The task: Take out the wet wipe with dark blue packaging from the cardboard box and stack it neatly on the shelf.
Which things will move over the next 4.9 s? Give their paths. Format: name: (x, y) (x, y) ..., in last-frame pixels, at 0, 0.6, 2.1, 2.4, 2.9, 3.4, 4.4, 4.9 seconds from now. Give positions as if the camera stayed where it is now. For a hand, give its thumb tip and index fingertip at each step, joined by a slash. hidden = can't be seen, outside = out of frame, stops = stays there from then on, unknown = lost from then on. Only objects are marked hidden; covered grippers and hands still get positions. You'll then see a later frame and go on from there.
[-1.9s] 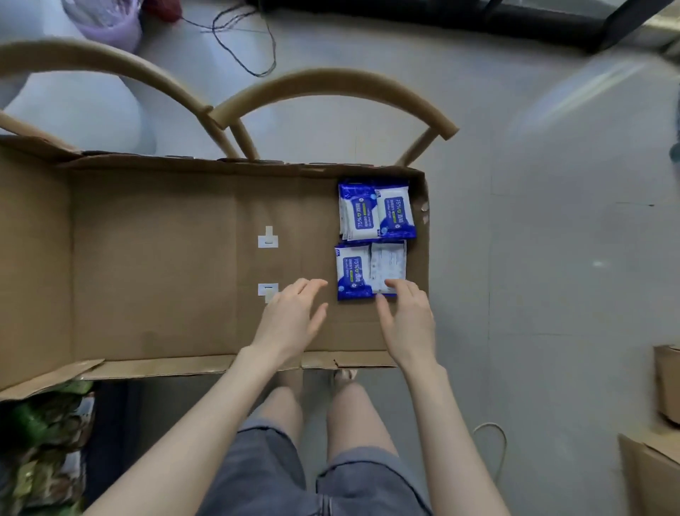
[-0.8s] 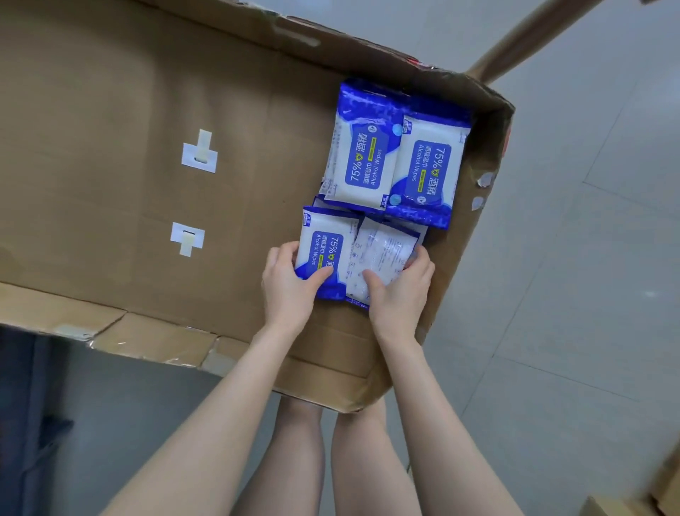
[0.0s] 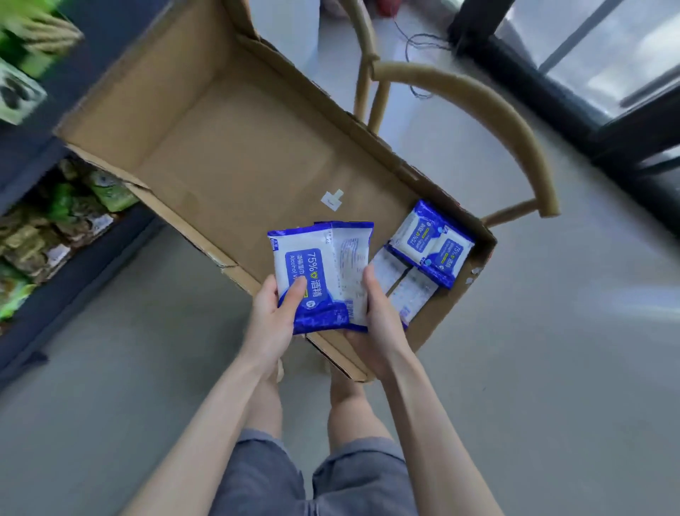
dark blue wet wipe pack: (308, 279) outside hidden hidden hidden hidden hidden hidden
dark blue wet wipe pack: (351, 275) outside hidden hidden hidden hidden hidden hidden
left hand: (303, 275)/(307, 275) outside unknown
right hand: (361, 266)/(332, 268) outside unknown

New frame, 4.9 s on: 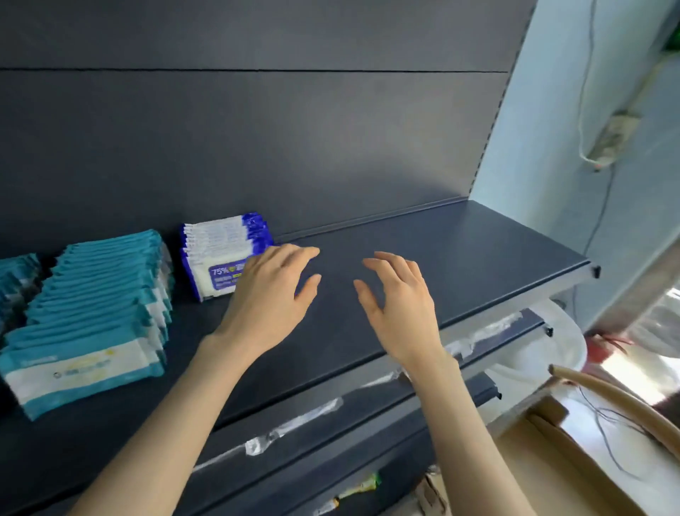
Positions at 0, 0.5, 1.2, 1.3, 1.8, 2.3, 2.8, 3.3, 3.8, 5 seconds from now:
dark blue wet wipe pack: hidden outside outside outside outside outside outside outside outside (351, 422)
dark blue wet wipe pack: hidden outside outside outside outside outside outside outside outside (409, 389)
left hand: (313, 276)/(311, 253) outside outside outside outside outside outside outside outside (343, 432)/(348, 424)
right hand: (359, 281)/(365, 263) outside outside outside outside outside outside outside outside (392, 371)/(396, 356)

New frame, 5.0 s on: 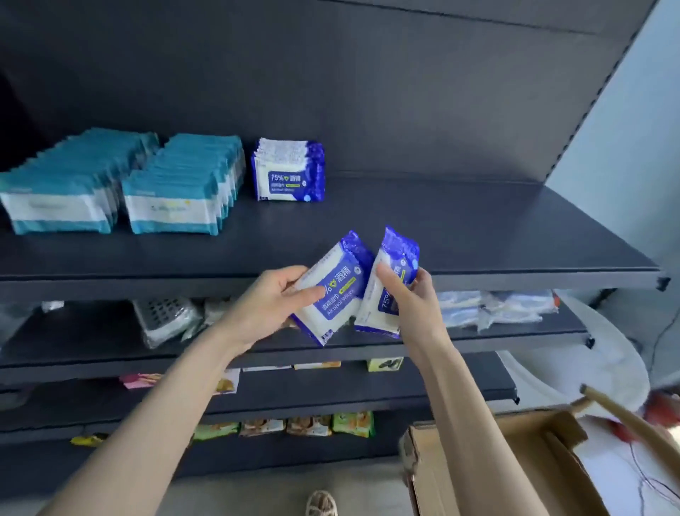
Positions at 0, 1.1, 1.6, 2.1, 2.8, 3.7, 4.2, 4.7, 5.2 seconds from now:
dark blue wet wipe pack: (331, 288) (286, 177) hidden hidden hidden hidden hidden hidden hidden
dark blue wet wipe pack: (388, 283) (320, 183) (297, 185) (291, 188) stops
left hand: (323, 292)/(329, 289) (275, 164)/(273, 153) (272, 176)/(267, 165) (272, 172)/(268, 156) (271, 170)/(272, 154) (367, 188)/(370, 177) outside outside outside
right hand: (378, 265)/(390, 266) (327, 185)/(336, 175) (305, 192)/(312, 189) (302, 194)/(322, 177) (298, 187)/(312, 151) (409, 202)/(420, 196) outside outside outside

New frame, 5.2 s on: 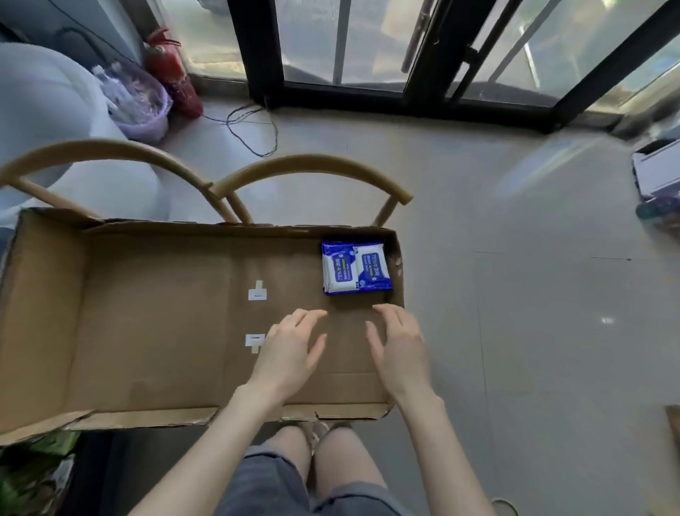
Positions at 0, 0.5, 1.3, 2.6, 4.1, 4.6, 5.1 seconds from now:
dark blue wet wipe pack: (340, 267) (340, 267) (338, 265) outside hidden hidden hidden
dark blue wet wipe pack: (372, 266) (372, 266) (369, 266) outside hidden hidden hidden
left hand: (323, 330)/(326, 307) (341, 274)/(332, 265) (337, 268)/(324, 270) outside unknown
right hand: (370, 321)/(374, 306) (375, 274)/(380, 264) (366, 270)/(378, 259) outside unknown

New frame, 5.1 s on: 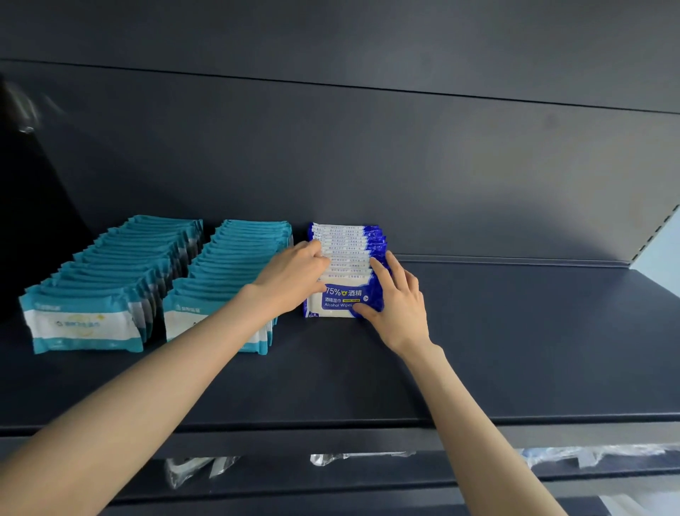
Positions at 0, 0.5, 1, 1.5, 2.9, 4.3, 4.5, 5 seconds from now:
left hand: (331, 279)/(324, 265) (329, 279)/(329, 261) (359, 280)/(359, 261) outside unknown
right hand: (354, 300)/(374, 254) (353, 300)/(373, 256) (413, 298)/(427, 279) outside unknown

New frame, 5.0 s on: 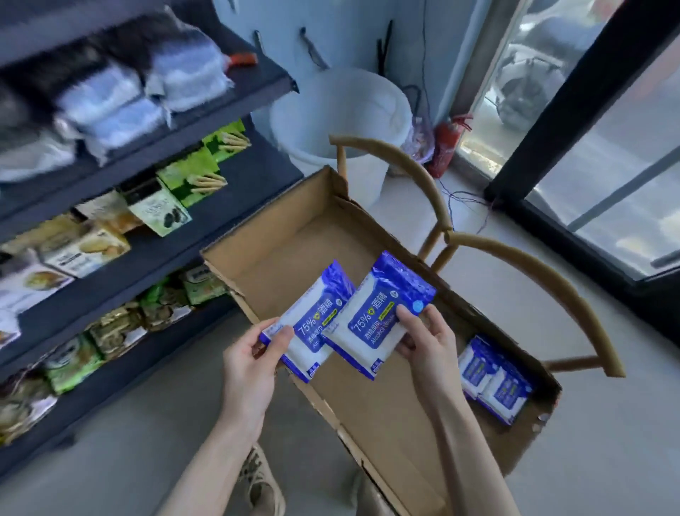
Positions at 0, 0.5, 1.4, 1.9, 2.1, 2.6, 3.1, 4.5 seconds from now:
dark blue wet wipe pack: (311, 320) outside outside outside hidden hidden hidden hidden
dark blue wet wipe pack: (377, 314) outside outside outside outside outside outside outside
left hand: (290, 329)/(293, 321) outside outside outside outside outside outside outside
right hand: (397, 308)/(396, 303) outside outside outside outside outside outside outside

